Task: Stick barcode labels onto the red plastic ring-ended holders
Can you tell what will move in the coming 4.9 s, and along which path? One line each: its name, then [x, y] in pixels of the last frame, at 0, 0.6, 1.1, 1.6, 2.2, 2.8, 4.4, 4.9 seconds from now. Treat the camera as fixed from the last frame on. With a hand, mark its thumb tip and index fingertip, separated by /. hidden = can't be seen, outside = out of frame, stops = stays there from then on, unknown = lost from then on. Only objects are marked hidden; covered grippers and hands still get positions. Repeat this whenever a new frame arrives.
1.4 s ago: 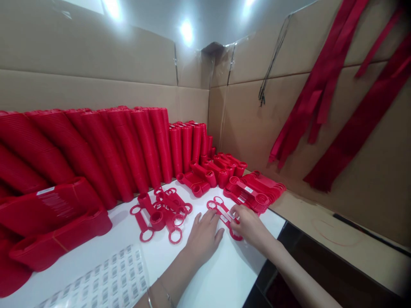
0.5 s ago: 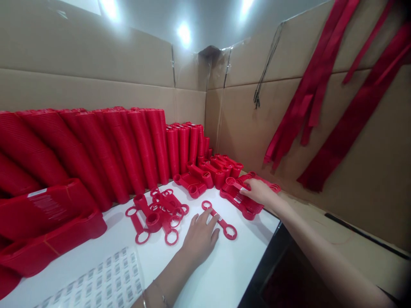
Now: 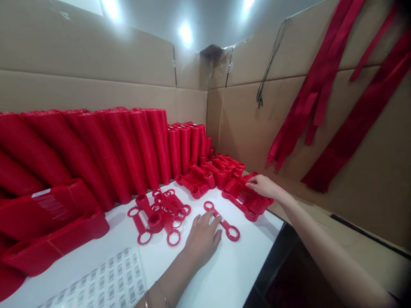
red ring-ended holder with barcode label: [221, 219] [221, 219] [221, 219] [221, 219] [221, 219] [220, 219] [219, 224] [221, 229]
red ring-ended holder with barcode label: [221, 218] [221, 218] [221, 218] [221, 218] [221, 218] [220, 218] [219, 223] [221, 229]
stack of red ring-ended holders: [245, 198] [240, 203] [234, 204] [232, 204] [231, 203] [224, 204] [230, 208] [231, 209]
left hand: [219, 230]/[223, 218] [219, 231]/[225, 220] [219, 231]/[226, 220] [219, 231]/[226, 220] [220, 231]/[227, 220] [219, 232]/[224, 218] [204, 222]/[211, 218] [203, 229]/[207, 227]
right hand: [248, 185]/[252, 191] [234, 194]/[238, 197] [228, 202]/[232, 200] unknown

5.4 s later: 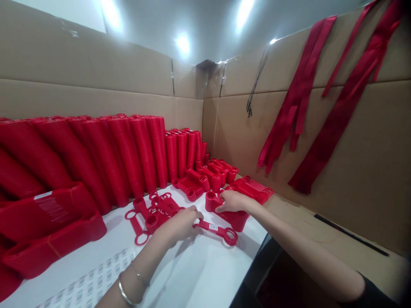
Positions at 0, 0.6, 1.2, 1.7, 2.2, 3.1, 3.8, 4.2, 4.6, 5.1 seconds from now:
red ring-ended holder with barcode label: [213, 228] [229, 200] [223, 199] [224, 200] [227, 200] stops
red ring-ended holder with barcode label: [213, 228] [227, 200] [219, 200] hidden hidden hidden hidden hidden hidden hidden
small bunch of labelled red holders: hidden hidden [243, 198] [243, 198] [235, 196] [233, 198] [235, 198] [233, 199] stops
left hand: [197, 228]/[203, 223] [216, 198]/[222, 195] [212, 188]/[212, 187] [214, 189]/[211, 186] [216, 191]/[213, 190] [216, 193]/[214, 193] stops
right hand: [219, 211]/[223, 205] [238, 214]/[233, 200] [228, 214]/[227, 199] [254, 189]/[251, 190] [236, 199]/[236, 201] [233, 200]/[233, 199] [240, 195]/[242, 197] [238, 201]/[238, 199] stops

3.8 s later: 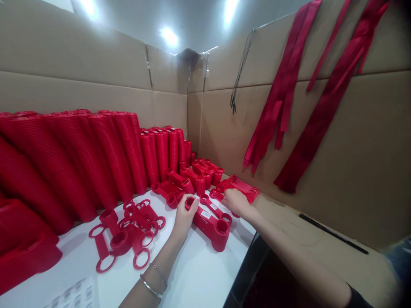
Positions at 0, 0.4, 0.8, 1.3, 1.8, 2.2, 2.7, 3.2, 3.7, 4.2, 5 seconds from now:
small bunch of labelled red holders: [218, 204] [216, 205] [216, 206] [215, 206] [213, 204] [209, 204] [211, 205] [213, 207] stops
right hand: [225, 199]/[227, 201] [224, 205]/[223, 203] [221, 205]/[223, 204] [221, 206]/[222, 204] [210, 206]/[213, 204] [206, 208]/[206, 206] [212, 204]/[212, 203] [213, 208]/[215, 207] [242, 180]/[245, 181] [240, 186]/[243, 188] [232, 195]/[234, 189]

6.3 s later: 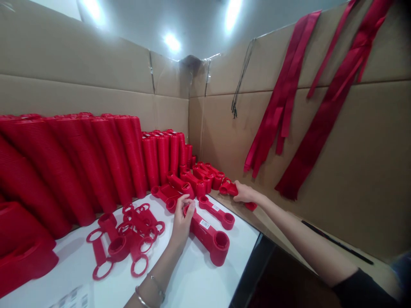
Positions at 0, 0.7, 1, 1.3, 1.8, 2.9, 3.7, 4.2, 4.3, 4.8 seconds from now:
red ring-ended holder with barcode label: [204, 224] [204, 224] [204, 224] [204, 224] hidden [204, 224] [208, 213] stops
stack of red ring-ended holders: [204, 235] [204, 235] [204, 235] [204, 235] [204, 235] [206, 235] [211, 226] stops
thick stack of plain red holders: [238, 193] [169, 187] [163, 200] [163, 202] [186, 205] [215, 208] [218, 211] stops
left hand: [190, 203]/[188, 196] [168, 172]/[152, 163] [157, 168]/[146, 160] [154, 169]/[142, 160] [178, 172]/[169, 169] [201, 221]/[183, 208] [205, 211]/[189, 200] [205, 211]/[189, 200] [205, 211]/[189, 199] [201, 211]/[190, 200]
right hand: [235, 199]/[234, 187] [175, 213]/[172, 173] [174, 194]/[169, 177] [174, 200]/[172, 186] [181, 213]/[177, 200] [209, 205]/[212, 205] [205, 199]/[201, 204] [207, 204]/[203, 205] stops

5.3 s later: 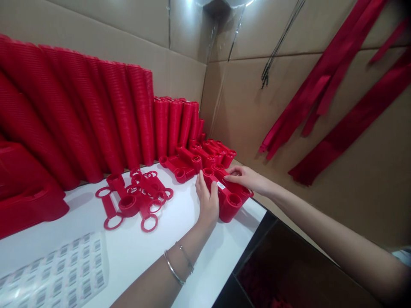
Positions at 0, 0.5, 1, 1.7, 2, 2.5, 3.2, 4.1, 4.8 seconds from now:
red ring-ended holder with barcode label: [221, 186] [221, 186] [221, 186] [221, 186] [221, 186] [221, 186] [221, 186] [225, 198] [223, 185]
left hand: [213, 182]/[201, 171] [214, 182]/[202, 170] [211, 180]/[202, 170] [214, 181]/[201, 169] [216, 181]/[204, 170] [215, 175]/[205, 165] [204, 181]/[201, 169] [211, 187]/[221, 181] [221, 173]/[223, 165]
right hand: [225, 177]/[226, 176] [225, 177]/[227, 179] [223, 176]/[227, 181] [221, 181]/[221, 186] [228, 172]/[224, 173] [228, 173]/[223, 176] [232, 165]/[222, 162] [256, 233]/[245, 225] [241, 209]/[244, 198]

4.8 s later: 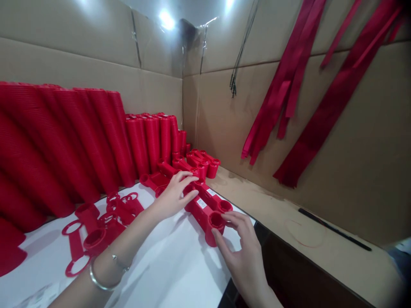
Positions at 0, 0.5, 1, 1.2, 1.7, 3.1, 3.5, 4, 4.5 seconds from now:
left hand: [198, 191]/[201, 180] [218, 227]/[223, 219] [197, 211]/[204, 202] [196, 208]/[204, 199] [193, 205]/[202, 197] [191, 206]/[200, 198] [189, 207]/[200, 199] [192, 208]/[200, 198] [187, 208]/[198, 198]
right hand: [220, 231]/[222, 218] [229, 205]/[223, 193] [211, 195]/[201, 187] [211, 196]/[200, 187] [210, 197]/[199, 187] [208, 190]/[195, 182] [208, 190]/[195, 183] [208, 192]/[196, 186] [208, 190]/[196, 181]

